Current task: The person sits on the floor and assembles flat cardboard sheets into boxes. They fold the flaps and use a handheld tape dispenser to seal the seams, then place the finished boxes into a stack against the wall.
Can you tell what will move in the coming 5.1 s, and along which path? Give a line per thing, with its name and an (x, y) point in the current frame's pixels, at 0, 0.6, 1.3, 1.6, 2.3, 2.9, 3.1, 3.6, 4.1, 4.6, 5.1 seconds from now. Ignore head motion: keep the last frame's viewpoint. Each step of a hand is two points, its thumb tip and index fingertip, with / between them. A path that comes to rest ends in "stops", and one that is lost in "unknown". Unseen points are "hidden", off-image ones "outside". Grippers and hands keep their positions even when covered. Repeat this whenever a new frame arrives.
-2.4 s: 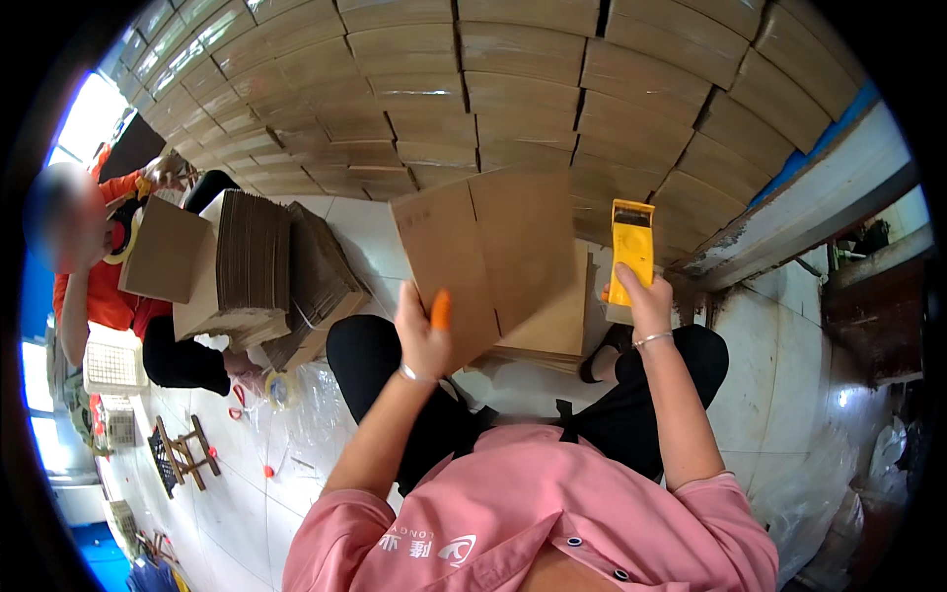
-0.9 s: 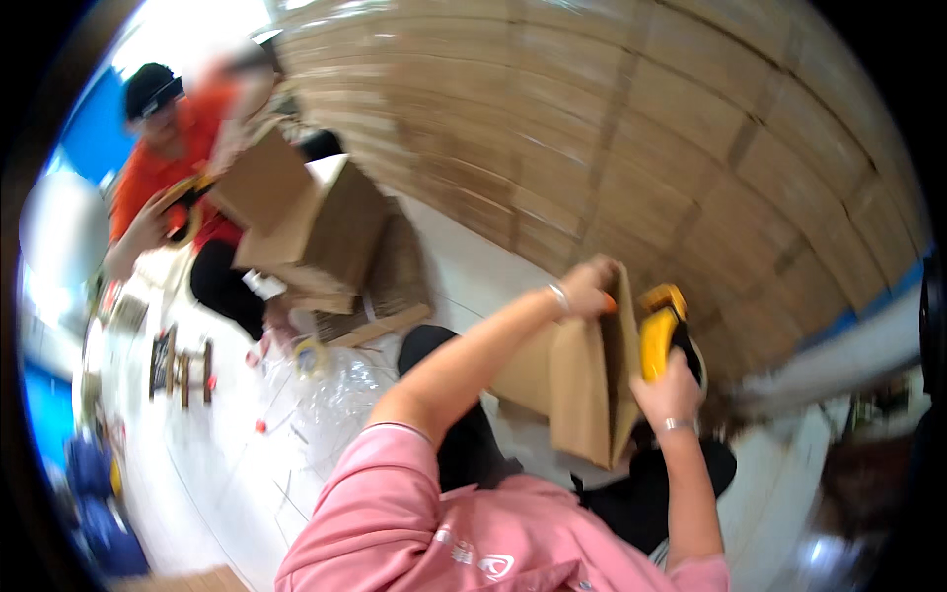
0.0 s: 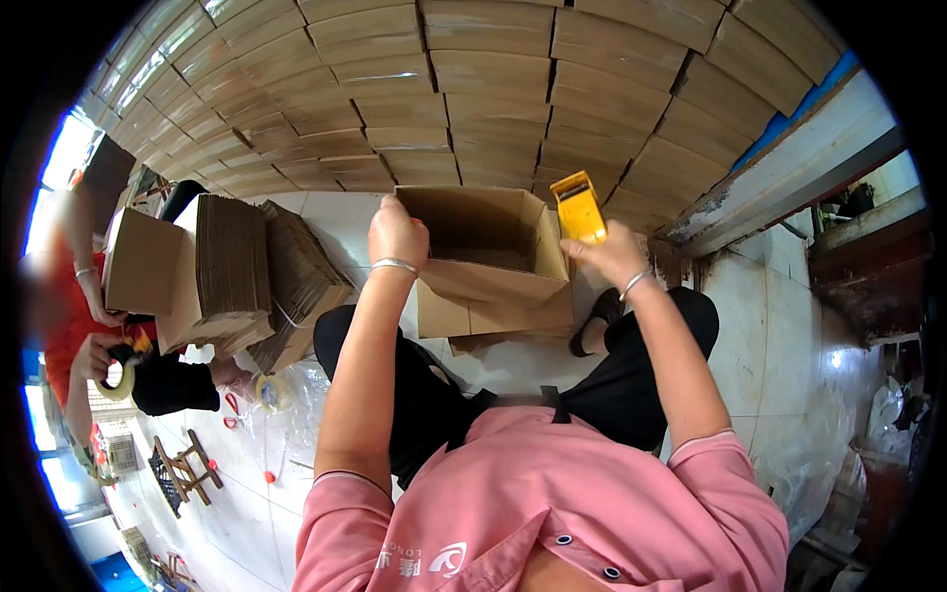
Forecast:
yellow tape dispenser: (580, 210) (573, 227) (574, 212) (557, 222) (541, 176) (488, 222) (483, 226) (488, 225) (483, 240) (481, 238) (478, 234)
brown cardboard box: (481, 249) (480, 251) (495, 273) (477, 256) (479, 260) (454, 279) (454, 279) (454, 279) (454, 279) (454, 279) (483, 284)
left hand: (405, 221)/(399, 213) (409, 218)/(398, 199) (463, 282)/(455, 259) (429, 222)/(417, 194) (439, 220)/(437, 193) (399, 212)/(412, 206) (407, 206)/(427, 204) (368, 215)/(376, 219) (404, 255)/(411, 259) (414, 275)/(410, 260) (442, 292)/(436, 218)
right hand: (561, 241)/(577, 235) (551, 263)/(582, 252) (543, 245)/(583, 237) (531, 248)/(565, 251) (584, 186)/(563, 195) (516, 231)/(518, 230) (511, 235)/(514, 231) (515, 231)/(519, 226) (513, 246)/(518, 237) (502, 245)/(514, 238) (495, 244)/(509, 236)

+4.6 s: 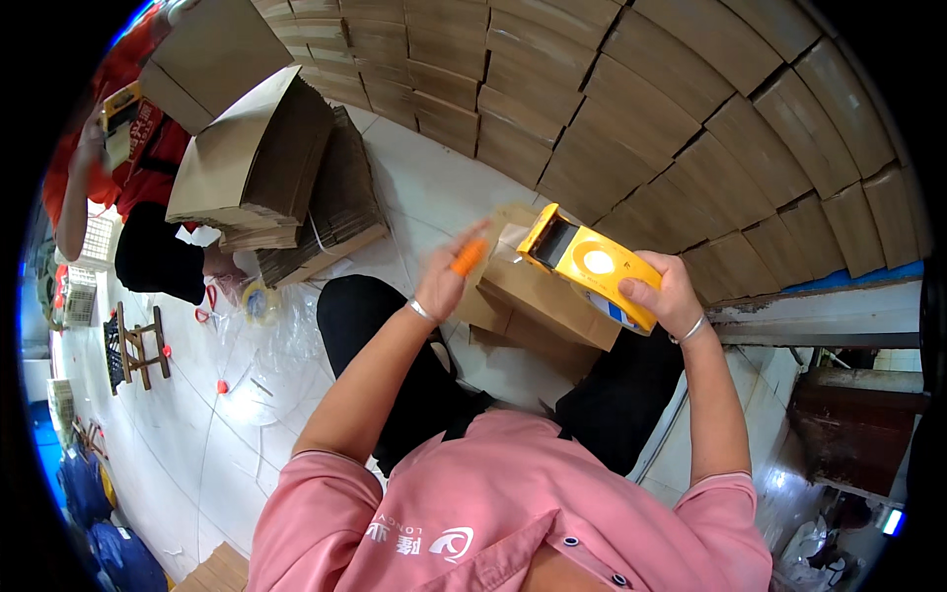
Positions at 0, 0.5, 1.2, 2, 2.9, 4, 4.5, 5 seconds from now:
yellow tape dispenser: (595, 266) (592, 261) (626, 331) (628, 277) (668, 269) (598, 276) (586, 283) (663, 279)
brown cardboard box: (547, 299) (569, 308) (576, 284) (584, 272) hidden hidden hidden hidden
brown cardboard box: (488, 314) (488, 314) (488, 314) (488, 314) (488, 314) (518, 283) (527, 289) (572, 259)
left hand: (494, 263)/(484, 241) (511, 291)/(540, 218) (512, 293)/(545, 212) (514, 281)/(534, 194) unknown
right hand: (619, 287)/(618, 280) (611, 282)/(612, 274) (624, 346)/(640, 341) (626, 300)/(632, 299) (668, 282)/(676, 296) (598, 283)/(599, 285) (578, 312)/(579, 306) (642, 287)/(634, 286)

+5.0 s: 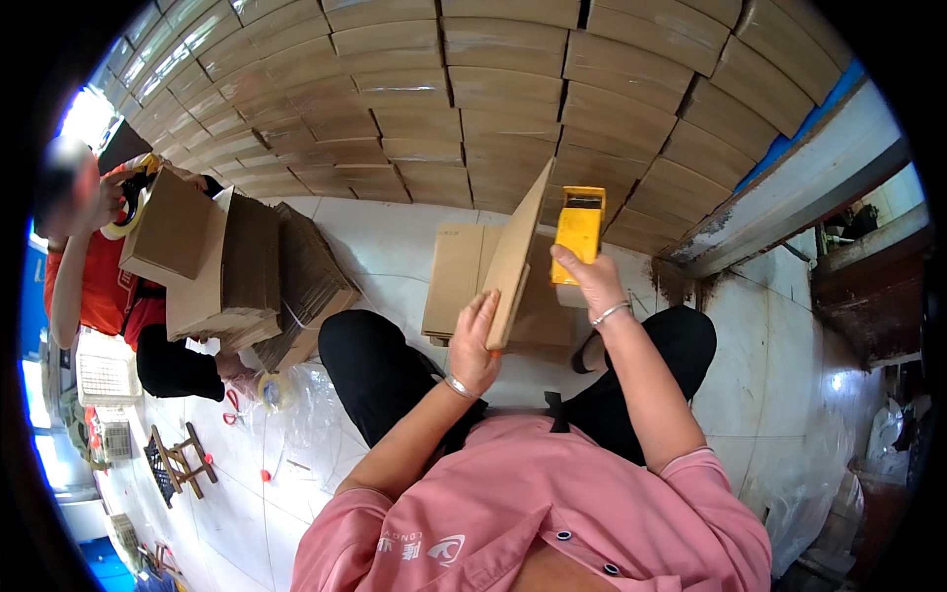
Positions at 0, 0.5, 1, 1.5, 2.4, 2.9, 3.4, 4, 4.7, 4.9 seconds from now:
yellow tape dispenser: (577, 234) (530, 235) (504, 239) (518, 224) (618, 249) (593, 243) (590, 246) (600, 203) (525, 249) (524, 256)
brown cardboard box: (516, 255) (493, 269) (474, 265) (480, 278) (502, 276) (513, 267) (508, 271) (510, 281) (496, 294) (481, 296)
left hand: (493, 333)/(495, 292) (496, 205)/(469, 178) (493, 199)/(474, 166) (477, 214)/(473, 176) (436, 255)/(429, 242) (483, 282)/(472, 266) (474, 237)/(464, 207) (484, 244)/(481, 217) (481, 262)/(471, 220) (452, 250)/(446, 227)
right hand: (556, 250)/(557, 252) (500, 266)/(512, 259) (476, 267)/(493, 262) (503, 269)/(522, 257) (590, 277)/(601, 272) (559, 284)/(594, 277) (562, 286)/(593, 280) (608, 234)/(599, 234) (557, 273)/(556, 273) (555, 276)/(555, 273)

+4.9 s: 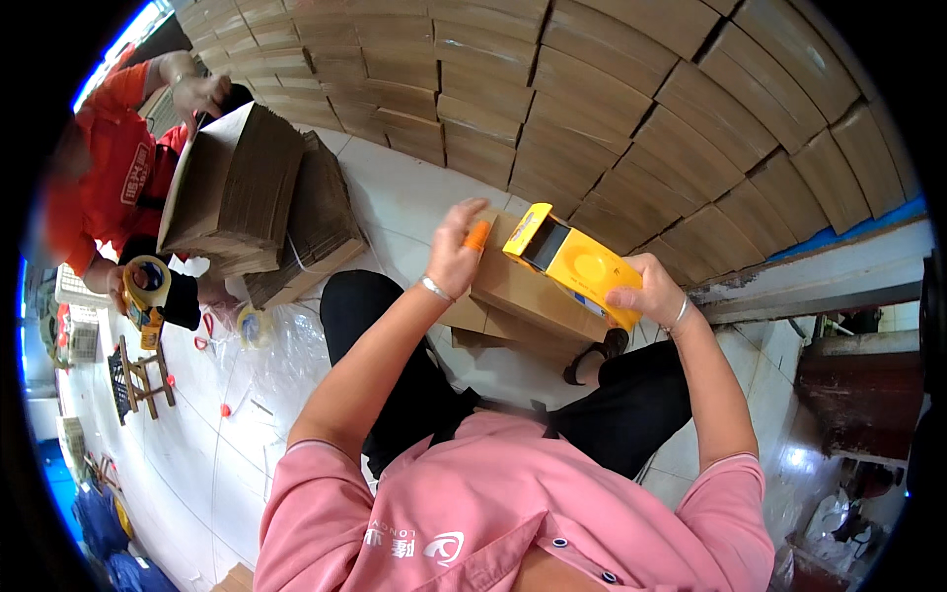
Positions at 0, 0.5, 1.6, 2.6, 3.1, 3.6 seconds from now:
yellow tape dispenser: (577, 266) (572, 268) (560, 270) (670, 343) (616, 330) (604, 284)
brown cardboard box: (530, 296) (530, 296) (520, 299) (568, 281) (572, 284) (549, 281)
left hand: (496, 234)/(496, 208) (508, 226)/(522, 234) (491, 287)/(480, 246) (501, 299)/(526, 219) (504, 303)/(535, 225) (573, 313)/(609, 258)
right hand: (606, 299)/(600, 292) (603, 300)/(598, 289) (587, 287)/(587, 291) (692, 366)/(691, 362) (611, 339)/(626, 339) (599, 310)/(613, 300)

